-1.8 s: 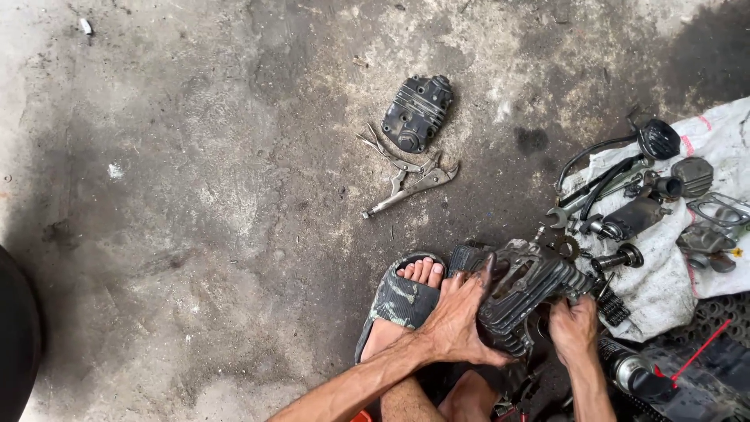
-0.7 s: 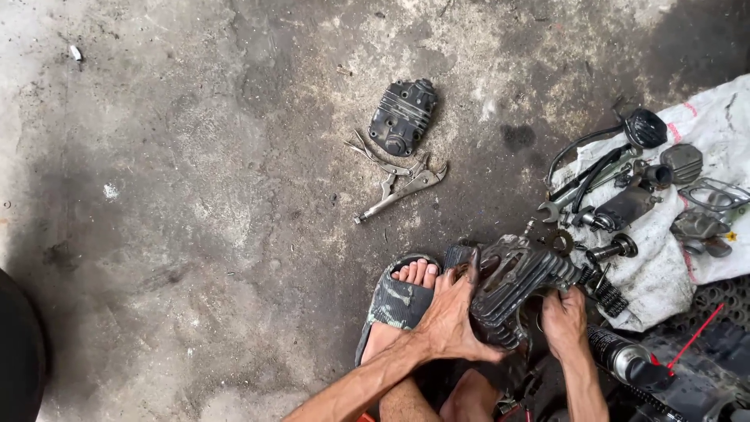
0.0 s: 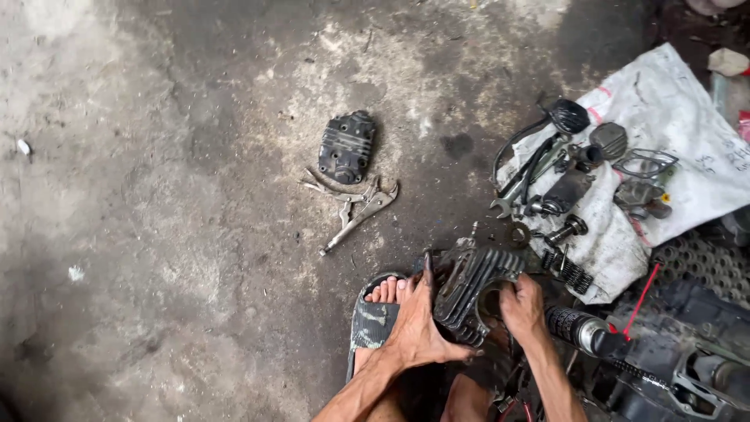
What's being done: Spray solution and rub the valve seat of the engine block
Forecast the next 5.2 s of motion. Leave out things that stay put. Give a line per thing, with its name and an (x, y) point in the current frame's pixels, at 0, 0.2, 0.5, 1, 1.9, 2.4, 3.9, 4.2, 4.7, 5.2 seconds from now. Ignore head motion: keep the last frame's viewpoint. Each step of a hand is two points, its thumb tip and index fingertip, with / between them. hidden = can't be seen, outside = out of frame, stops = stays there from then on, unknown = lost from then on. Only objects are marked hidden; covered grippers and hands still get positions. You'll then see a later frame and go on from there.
right hand: (507, 284)/(504, 288) (502, 282)/(496, 266) (500, 281)/(493, 261) (500, 276)/(500, 269) (498, 279)/(497, 263) (500, 278)/(502, 254) (500, 273)/(495, 257) (498, 275)/(497, 255) (502, 272)/(492, 259) (500, 273)/(493, 261)

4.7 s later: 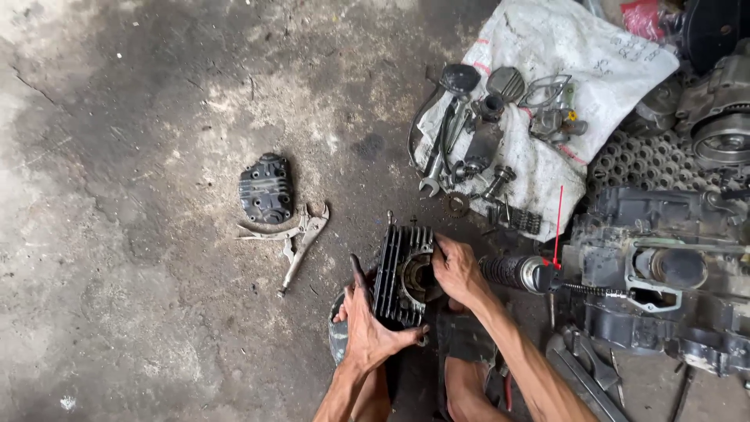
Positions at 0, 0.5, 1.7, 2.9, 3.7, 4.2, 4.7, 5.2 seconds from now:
left hand: (426, 326)/(348, 259) (425, 325)/(345, 262) (426, 323)/(341, 261) (426, 321)/(344, 256) (410, 320)/(372, 260) (415, 315)/(370, 267) (415, 309)/(372, 265) (416, 309)/(376, 260)

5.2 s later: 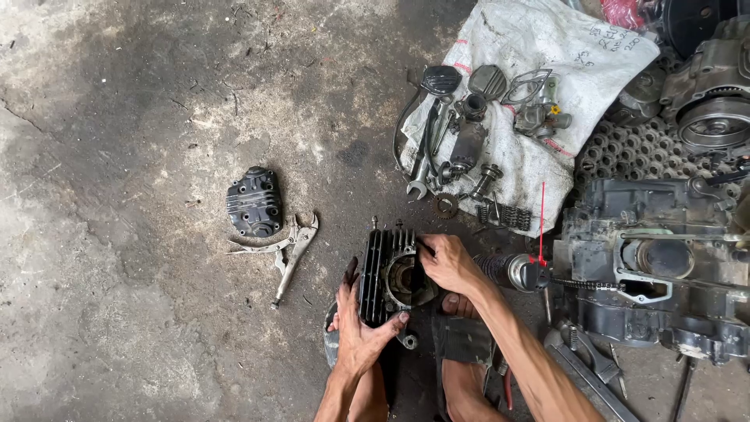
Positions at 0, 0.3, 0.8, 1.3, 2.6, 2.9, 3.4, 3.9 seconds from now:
finned metal engine cylinder head: (391, 278) (390, 279) (387, 277) (414, 283) (418, 284) (400, 282) (391, 286) (400, 278)
left hand: (406, 316)/(364, 269) (406, 318)/(368, 269) (407, 325)/(359, 282) (381, 286)/(362, 263) (406, 282)/(366, 264) (393, 277)/(349, 261) (385, 298)/(347, 270) (389, 290)/(353, 260)
right hand: (422, 253)/(414, 242) (422, 256)/(412, 250) (358, 267)/(395, 226) (439, 265)/(439, 238) (453, 252)/(441, 236) (425, 256)/(426, 241) (401, 282)/(429, 237) (407, 271)/(436, 232)

